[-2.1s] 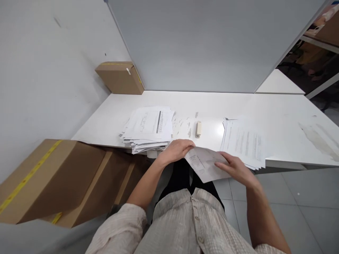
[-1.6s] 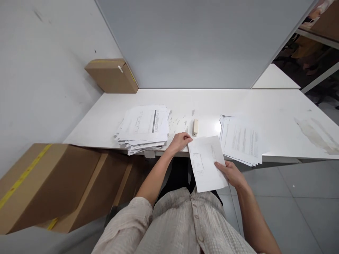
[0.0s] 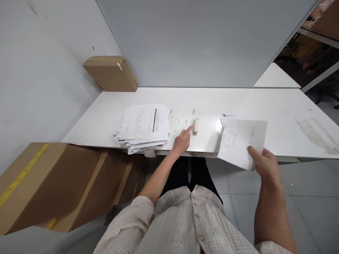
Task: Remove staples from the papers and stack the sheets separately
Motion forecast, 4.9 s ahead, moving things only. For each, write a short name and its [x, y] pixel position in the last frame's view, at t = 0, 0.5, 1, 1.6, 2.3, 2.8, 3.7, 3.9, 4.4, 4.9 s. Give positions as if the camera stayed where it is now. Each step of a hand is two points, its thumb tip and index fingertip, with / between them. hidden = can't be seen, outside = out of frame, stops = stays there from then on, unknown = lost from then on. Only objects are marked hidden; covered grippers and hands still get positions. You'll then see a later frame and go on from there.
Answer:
printed forms with thick dark stripe: [147, 121] [147, 121] [147, 122] [152, 124] [189, 153] [187, 158] [185, 154] [189, 155] [199, 146] [200, 132]
left hand: [189, 135]/[192, 126] [160, 139]/[158, 133] [155, 138]/[156, 134] [156, 138]/[156, 139] [156, 142]/[154, 135] [151, 138]/[151, 138] [191, 174]/[193, 172] [184, 164]/[181, 164] [179, 145]/[181, 140] [183, 133]/[185, 128]
right hand: [248, 147]/[247, 147] [260, 144]/[271, 141] [209, 149]/[209, 144] [193, 155]/[190, 151] [197, 152]/[193, 150] [195, 155]/[190, 155] [195, 152]/[190, 151] [197, 156]/[194, 153] [206, 151]/[203, 146] [208, 136]/[208, 130]

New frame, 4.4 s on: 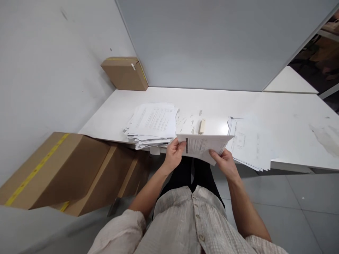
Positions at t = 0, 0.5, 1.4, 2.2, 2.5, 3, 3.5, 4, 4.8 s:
printed forms with thick dark stripe: [204, 146] [206, 133] [207, 126] [210, 135] [207, 136] [209, 161] [217, 155] stops
left hand: [185, 144]/[187, 139] [190, 132]/[192, 128] [188, 128]/[191, 128] [187, 130]/[188, 126] [189, 134]/[188, 136] [194, 141]/[194, 143] [195, 134]/[200, 127] [195, 134]/[202, 127] [193, 136]/[203, 130]
right hand: [211, 151]/[208, 146] [214, 137]/[214, 131] [221, 134]/[227, 125] [223, 138]/[221, 135] [219, 141]/[217, 139] [215, 175]/[220, 188] [216, 170]/[214, 173] [217, 170]/[214, 170] [216, 166]/[215, 167]

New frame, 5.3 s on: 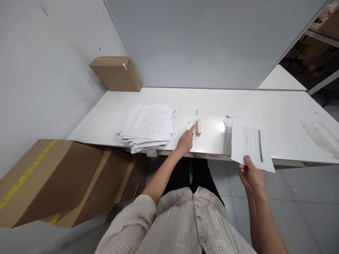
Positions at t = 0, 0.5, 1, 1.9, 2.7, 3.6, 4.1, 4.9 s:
printed forms with narrow dark stripe: [151, 122] [151, 122] [150, 122] [191, 165] [191, 164] [197, 160] [203, 137] [203, 136]
left hand: [192, 137]/[195, 126] [159, 142]/[157, 135] [157, 141]/[159, 138] [163, 143]/[160, 137] [166, 145]/[169, 142] [180, 157]/[179, 150] [187, 137]/[189, 131] [187, 136]/[189, 133]
right hand: [244, 156]/[245, 156] [222, 164]/[218, 164] [200, 164]/[195, 164] [200, 158]/[196, 156] [202, 158]/[197, 156] [204, 166]/[200, 166] [210, 141]/[209, 135] [210, 144]/[208, 143]

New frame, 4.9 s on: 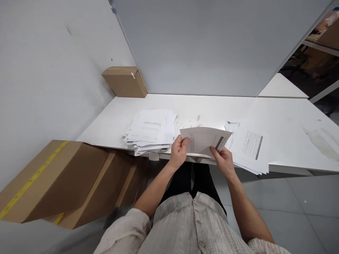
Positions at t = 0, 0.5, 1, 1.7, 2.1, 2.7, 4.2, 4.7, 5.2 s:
printed forms with narrow dark stripe: [204, 140] [211, 145] [209, 141] [210, 159] [213, 169] [213, 162] [248, 146] [248, 150] [248, 150]
white paper set with sparse title text: [152, 127] [152, 127] [152, 127] [152, 127] [152, 127] [152, 127] [152, 127] [153, 127] [183, 155]
left hand: [188, 139]/[190, 137] [202, 144]/[207, 145] [187, 139]/[188, 138] [192, 145]/[194, 147] [196, 144]/[198, 143] [193, 138]/[195, 133] [153, 142]/[151, 138] [151, 140]/[153, 140] [178, 160]/[179, 159]
right hand: [211, 147]/[209, 147] [217, 151]/[214, 139] [223, 148]/[220, 148] [232, 162]/[229, 149] [219, 170]/[215, 170] [218, 162]/[215, 162] [239, 155]/[242, 152] [200, 157]/[198, 153] [192, 154]/[189, 153]

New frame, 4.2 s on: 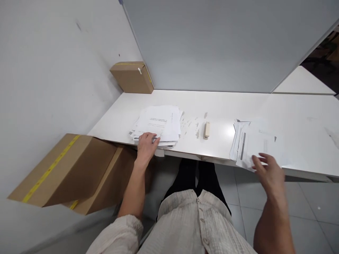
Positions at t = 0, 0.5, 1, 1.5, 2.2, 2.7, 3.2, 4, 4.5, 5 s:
white paper set with sparse title text: [157, 122] [161, 124] [192, 154] [195, 161] [194, 160] [198, 160] [208, 145] [211, 138] [209, 139] [211, 147]
left hand: [159, 138]/[157, 135] [158, 136]/[159, 137] [184, 158]/[185, 157] [163, 132]/[165, 131] [173, 147]/[175, 144] [190, 167]/[189, 166] [189, 142]/[190, 141] [193, 133]/[192, 138] stops
right hand: [249, 157]/[253, 154] [206, 157]/[204, 152] [198, 153]/[195, 152] [205, 160]/[200, 158] [205, 156]/[199, 157] [205, 160]/[202, 158] [215, 152]/[211, 147] [217, 141]/[216, 136] [217, 140]/[215, 136] [221, 149]/[219, 146]

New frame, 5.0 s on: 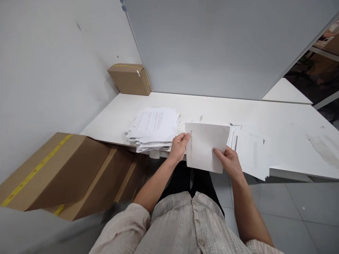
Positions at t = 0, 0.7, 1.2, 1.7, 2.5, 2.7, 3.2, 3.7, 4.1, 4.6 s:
white paper set with sparse title text: [207, 147] [216, 166] [215, 160] [216, 159] [248, 151] stops
white sheet with text paragraphs: [157, 123] [157, 123] [157, 123] [157, 123] [157, 123] [157, 123] [161, 123] [186, 148] [202, 157] [197, 158]
left hand: [190, 133]/[189, 141] [196, 144]/[197, 144] [195, 141]/[203, 136] [194, 142]/[202, 135] [186, 141]/[188, 137] [168, 138]/[164, 130] [156, 131]/[156, 132] [194, 172]/[195, 169] [166, 143]/[165, 134] [161, 136]/[163, 136]
right hand: [215, 149]/[213, 148] [222, 165]/[219, 163] [221, 160]/[219, 160] [224, 160]/[222, 159] [256, 157]/[262, 154] [243, 157]/[246, 153] [213, 157]/[212, 152] [197, 152]/[192, 152] [210, 159]/[206, 158] [206, 159]/[202, 157]

